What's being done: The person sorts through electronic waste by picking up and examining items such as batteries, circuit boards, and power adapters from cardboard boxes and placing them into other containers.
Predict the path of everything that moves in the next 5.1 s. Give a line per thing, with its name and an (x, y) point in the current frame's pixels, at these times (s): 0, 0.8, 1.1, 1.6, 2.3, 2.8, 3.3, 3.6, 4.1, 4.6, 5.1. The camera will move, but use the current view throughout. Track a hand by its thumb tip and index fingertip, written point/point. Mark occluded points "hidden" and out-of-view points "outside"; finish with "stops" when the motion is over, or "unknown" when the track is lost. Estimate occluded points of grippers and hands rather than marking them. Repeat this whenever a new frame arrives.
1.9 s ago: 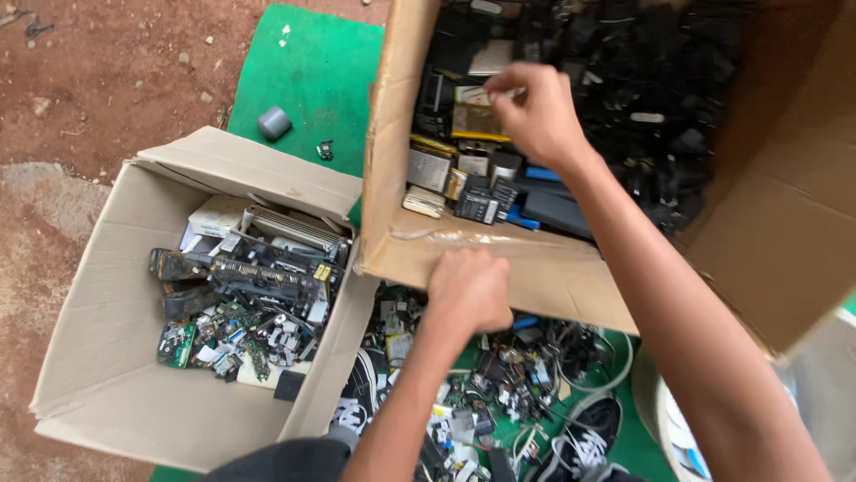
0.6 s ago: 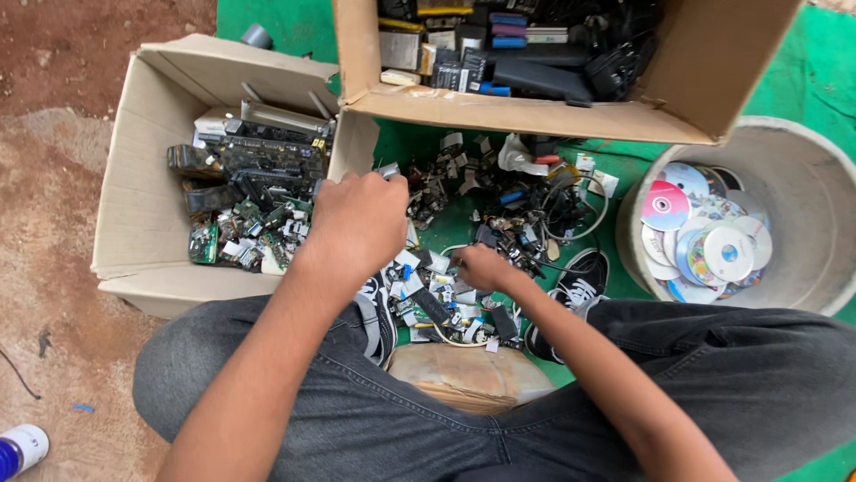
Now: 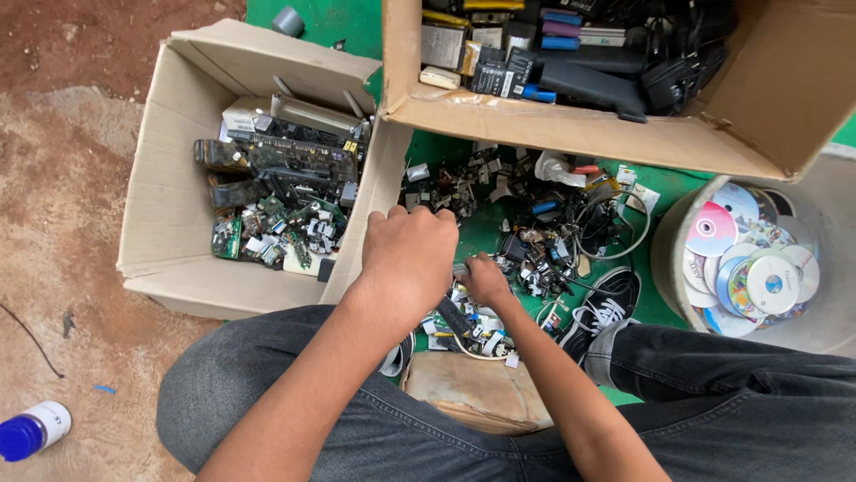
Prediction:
small silver battery: (460, 270) (631, 287) (628, 275) (618, 270) (637, 253) (651, 265) (642, 244) (633, 232) (572, 41) outside outside
left hand: (438, 253)/(431, 233) (599, 305)/(614, 240) (592, 280)/(621, 233) (577, 264)/(615, 219) (620, 232)/(601, 260) (646, 261)/(610, 278) (603, 237)/(595, 221) (600, 224)/(594, 209) (619, 256)/(600, 251) (552, 240)/(540, 236) (526, 255)/(514, 253)
right hand: (460, 277)/(465, 265) (628, 296)/(630, 269) (638, 298)/(632, 266) (629, 302)/(630, 278) (646, 276)/(636, 226) (636, 288)/(602, 252) (630, 273)/(620, 225) (606, 263)/(638, 202) (564, 70)/(580, 42) outside outside

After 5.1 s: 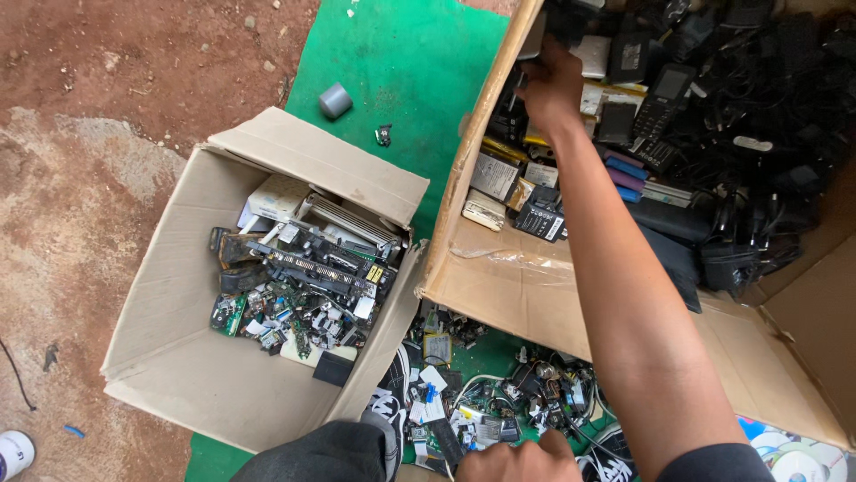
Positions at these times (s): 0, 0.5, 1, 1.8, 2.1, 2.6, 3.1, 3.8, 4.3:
white pouch battery with yellow tape patch: hidden hidden hidden hidden hidden hidden (501, 434) outside outside
left hand: (553, 473)/(538, 459) (520, 457)/(521, 469) (516, 472)/(485, 445) outside outside/(482, 476) outside/(469, 456) outside/(522, 475) outside outside
right hand: (528, 82)/(530, 35) (607, 267)/(579, 259) outside (516, 431)/(511, 401) (499, 439)/(502, 401) (488, 427)/(491, 405) (494, 409)/(499, 409) outside outside

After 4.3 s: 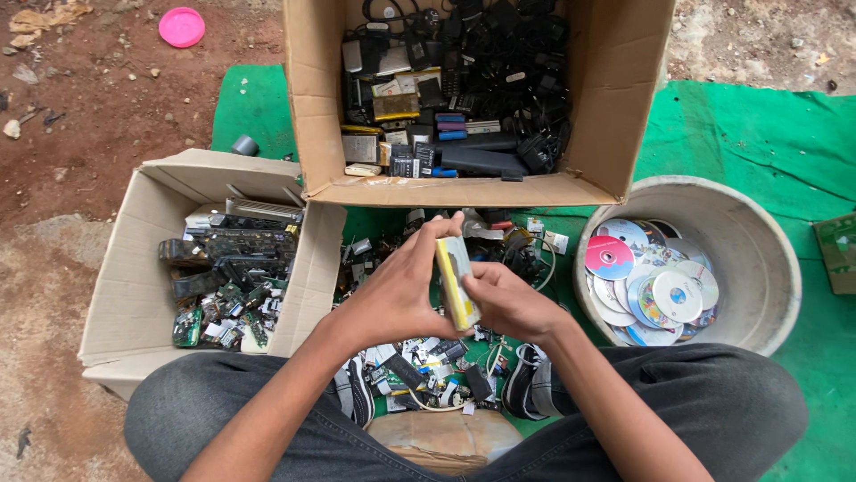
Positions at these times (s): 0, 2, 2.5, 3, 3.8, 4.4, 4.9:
white pouch battery with yellow tape patch: (456, 283) (201, 237) (258, 330) (217, 341) (220, 330) stops
flat silver battery with yellow border: (378, 302) (378, 302) hidden hidden hidden hidden (372, 276)
right hand: (467, 276)/(444, 286) (197, 239)/(194, 228) (247, 332)/(252, 324) (218, 331)/(219, 329) (378, 287)/(381, 289) (358, 291)/(361, 292) (354, 275)/(356, 273)

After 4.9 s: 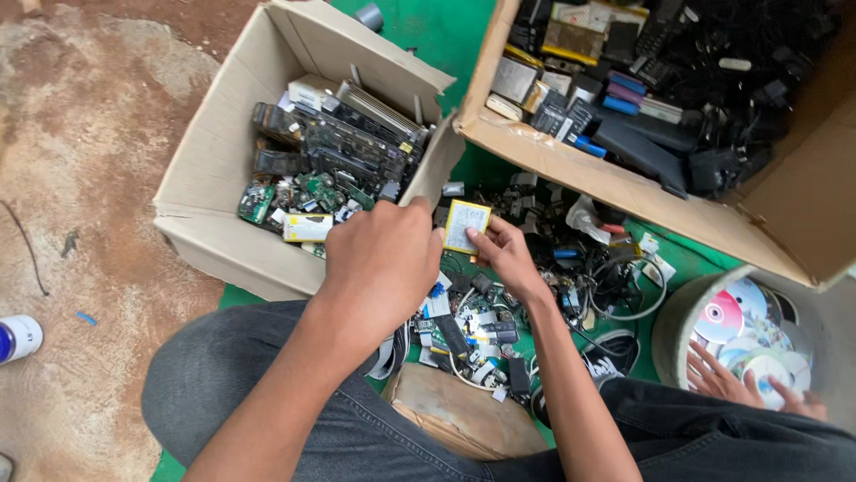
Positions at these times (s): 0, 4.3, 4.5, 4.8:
flat silver battery with yellow border: (467, 226) (320, 238) stops
dark worn electronic part: hidden (288, 101) (288, 93) (284, 84)
right hand: (466, 227)/(466, 224) (285, 103)/(297, 74) (293, 120)/(302, 88) (286, 100)/(282, 70)

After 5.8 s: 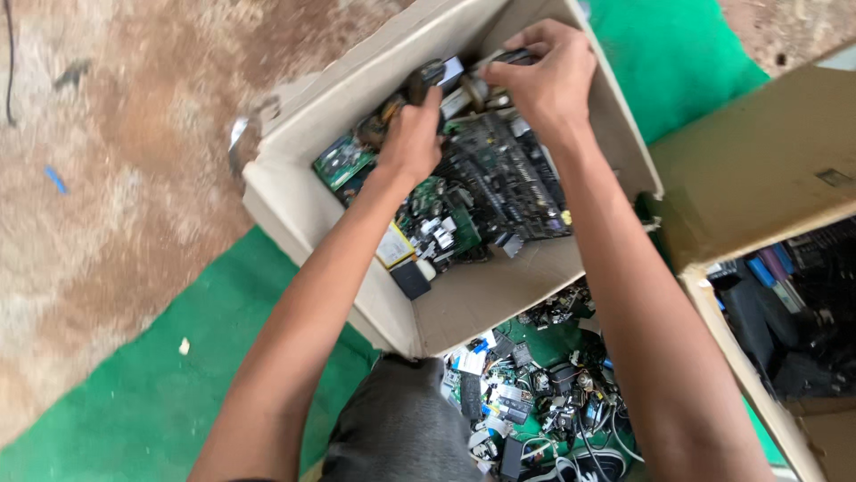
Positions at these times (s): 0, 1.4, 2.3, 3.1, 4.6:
flat black phone battery: (469, 395) (469, 395) (467, 381) hidden (671, 394)
left hand: (433, 139)/(437, 105) (552, 448)/(529, 421) (476, 385)/(446, 380) (520, 374)/(459, 378) (633, 414)/(610, 373)
right hand: (484, 70)/(506, 56) (486, 427)/(498, 417) (549, 395)/(553, 380) (517, 415)/(534, 451) (667, 392)/(674, 395)

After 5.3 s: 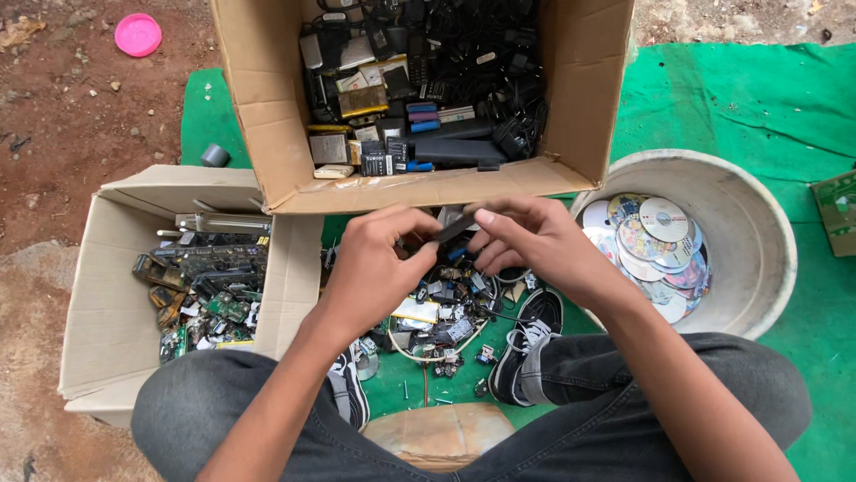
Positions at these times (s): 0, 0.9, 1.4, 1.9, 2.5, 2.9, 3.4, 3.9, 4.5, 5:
flat black phone battery: (455, 228) (400, 180) (396, 99) (360, 94) (340, 81) hidden hidden hidden hidden hidden
black plastic casing: hidden hidden hidden hidden hidden hidden hidden hidden (431, 249) (414, 282)
left hand: (437, 242)/(449, 234) (394, 206)/(391, 173) (409, 223)/(397, 197) (409, 257)/(395, 240) (410, 278)/(400, 258) (381, 252)/(366, 247) (377, 272)/(364, 268) (419, 281)/(406, 270) (418, 263)/(423, 254) (379, 263)/(406, 281)
right hand: (480, 217)/(466, 211) (424, 188)/(415, 162) (419, 104)/(419, 95) (377, 96)/(380, 87) (363, 77)/(367, 70) (374, 135)/(368, 134) (459, 259)/(445, 253) (483, 275)/(472, 267) (485, 277)/(474, 253) (438, 312)/(429, 247)

